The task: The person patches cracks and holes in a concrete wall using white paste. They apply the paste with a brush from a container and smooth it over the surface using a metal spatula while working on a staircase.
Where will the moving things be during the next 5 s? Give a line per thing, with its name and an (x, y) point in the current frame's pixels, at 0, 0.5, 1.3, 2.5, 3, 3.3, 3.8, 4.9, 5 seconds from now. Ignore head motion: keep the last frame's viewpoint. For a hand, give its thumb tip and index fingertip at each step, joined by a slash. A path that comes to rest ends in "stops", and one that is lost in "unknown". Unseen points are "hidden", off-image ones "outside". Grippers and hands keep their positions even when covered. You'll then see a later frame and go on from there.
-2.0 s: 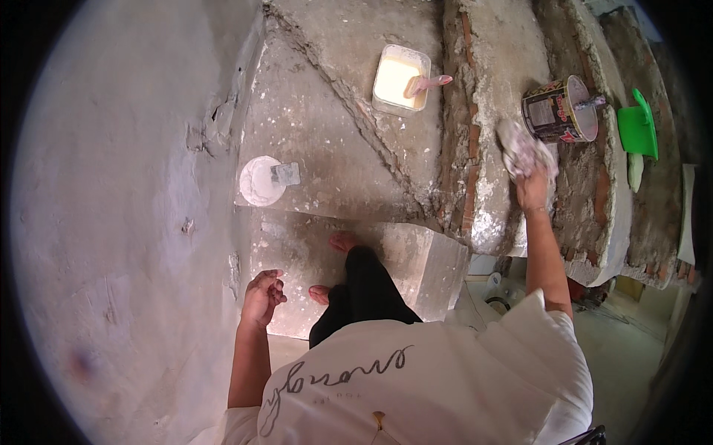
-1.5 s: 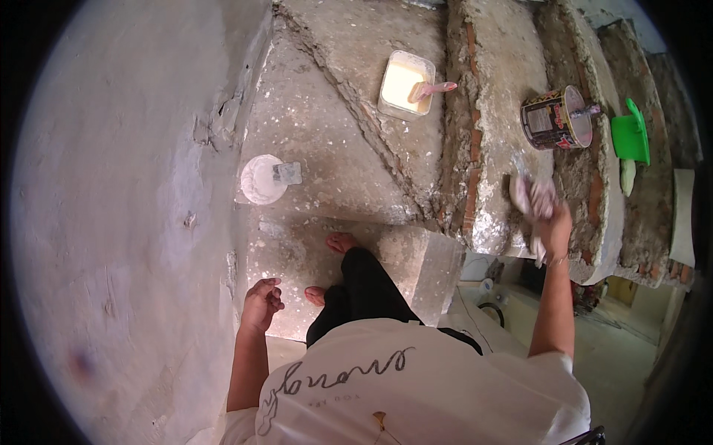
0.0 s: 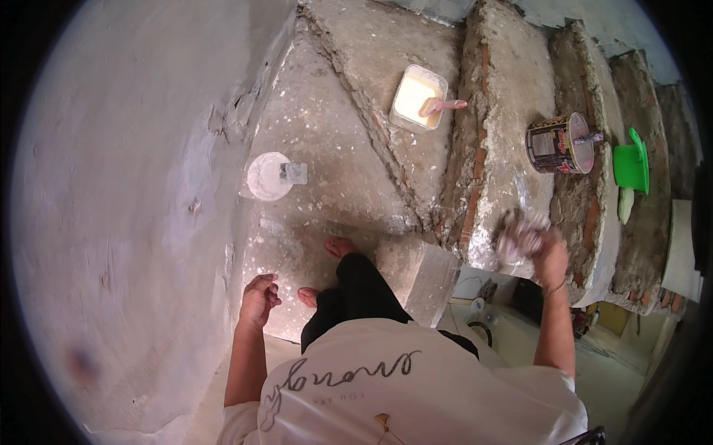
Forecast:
pink and white rag: (518, 237) (530, 232) (519, 246) (269, 230) (259, 225) stops
right hand: (526, 248)/(533, 231) (521, 244)/(530, 233) (504, 263)/(511, 264) (266, 255)/(257, 238) (262, 223)/(246, 249) (256, 250)/(262, 255) (274, 247)/(277, 239) (382, 258)/(384, 253) (379, 259)/(384, 254)

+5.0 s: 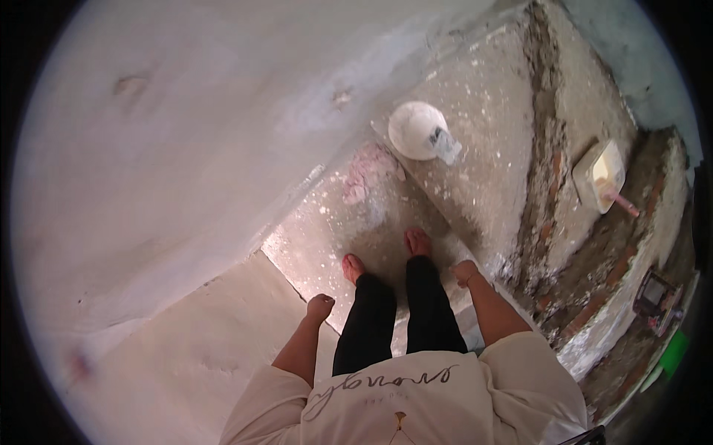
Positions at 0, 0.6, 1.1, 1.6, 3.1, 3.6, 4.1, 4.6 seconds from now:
left hand: (335, 303)/(330, 302) (343, 320)/(342, 321) (330, 344)/(331, 344) (334, 353)/(337, 344) (349, 377)/(352, 371) (365, 371)/(372, 359) (335, 360)/(337, 354) (333, 337)/(332, 332)
right hand: (448, 281)/(454, 280) (429, 299)/(430, 297) (455, 316)/(455, 316) (464, 320)/(462, 318) (463, 325)/(458, 323) (454, 329)/(450, 325) (421, 343)/(416, 337) (386, 297)/(384, 284)

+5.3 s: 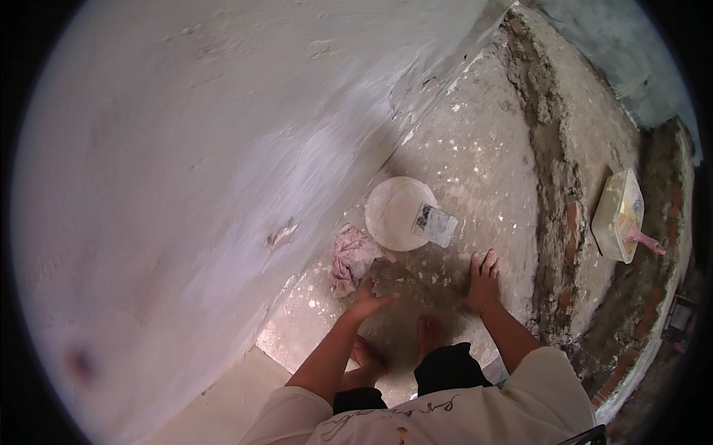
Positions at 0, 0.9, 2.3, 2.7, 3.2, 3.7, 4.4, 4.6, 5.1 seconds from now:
green plastic water dipper: hidden hidden hidden hidden hidden (683, 171) (475, 175) (495, 179) (511, 178)
left hand: (396, 298)/(370, 280) (412, 273)/(406, 260) (428, 265)/(411, 262) (423, 265)/(402, 262) (428, 265)/(408, 262) (432, 270)/(412, 262) (428, 272)/(402, 260) (432, 272)/(407, 263) (418, 269)/(393, 266)

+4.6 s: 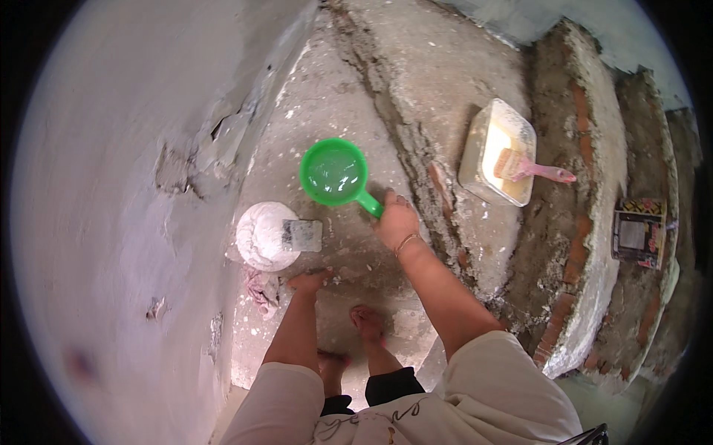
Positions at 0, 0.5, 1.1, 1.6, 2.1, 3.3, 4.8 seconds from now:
printed paint can with brush: (639, 233) (639, 233) (644, 237) (406, 262) (253, 154) (317, 99) (315, 105)
left hand: (329, 273)/(308, 271) (320, 273)/(301, 277) (323, 274)/(308, 276) (329, 272)/(310, 268) (335, 272)/(313, 264) (334, 271)/(311, 271) (304, 276)/(289, 280)
right hand: (373, 218)/(383, 199) (664, 241)/(686, 227) (655, 254)/(663, 247) (439, 331)/(444, 322) (269, 210)/(268, 202) (336, 122)/(330, 106) (366, 266)/(373, 237)

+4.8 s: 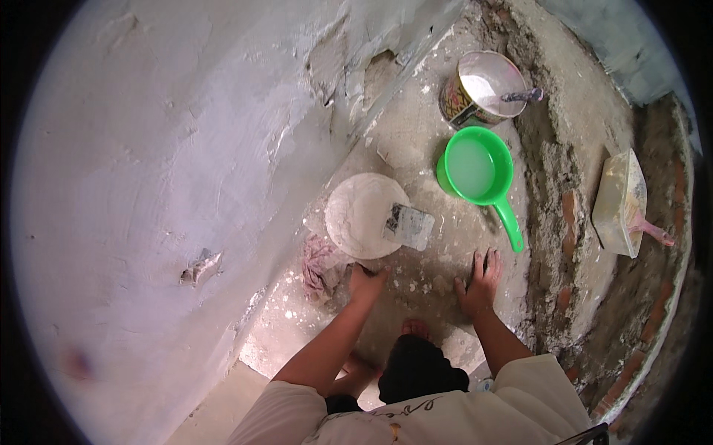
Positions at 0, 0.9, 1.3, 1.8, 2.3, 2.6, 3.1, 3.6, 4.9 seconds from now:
green plastic water dipper: (476, 167) (476, 167) (476, 167) (476, 167) (476, 167) (476, 167) (476, 167) (476, 167) (501, 182)
left hand: (390, 270)/(367, 269) (389, 261)/(369, 255) (379, 252)/(363, 245) (381, 264)/(373, 258) (322, 417)/(301, 407) outside outside outside (280, 320)/(280, 313)

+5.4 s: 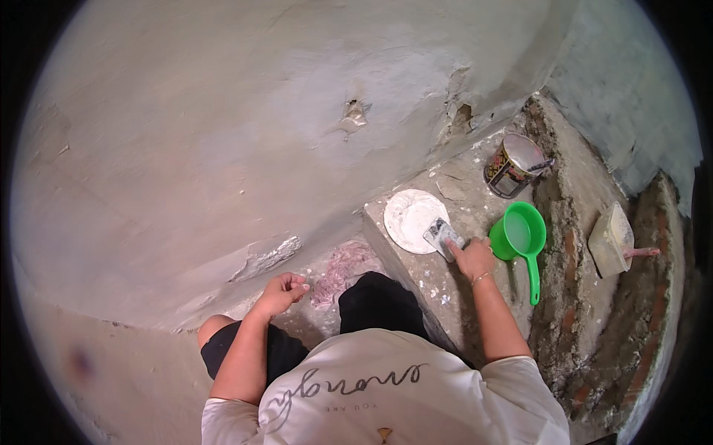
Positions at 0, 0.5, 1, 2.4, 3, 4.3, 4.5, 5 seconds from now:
metal spatula: (442, 238) (440, 236) (449, 225) (411, 227) (417, 232) (415, 223) (404, 241) (417, 247)
left hand: (305, 288)/(303, 284) (303, 292)/(301, 285) (345, 266)/(344, 268) (395, 248)/(388, 254) (395, 254)/(388, 259) (327, 271)/(330, 270) (328, 270)/(331, 269) (316, 266)/(320, 267)
right hand: (449, 243)/(473, 247) (444, 244)/(467, 244) (453, 218)/(453, 218) (422, 232)/(413, 229) (428, 233)/(417, 228) (422, 233)/(414, 228) (416, 247)/(411, 243) (427, 253)/(419, 243)

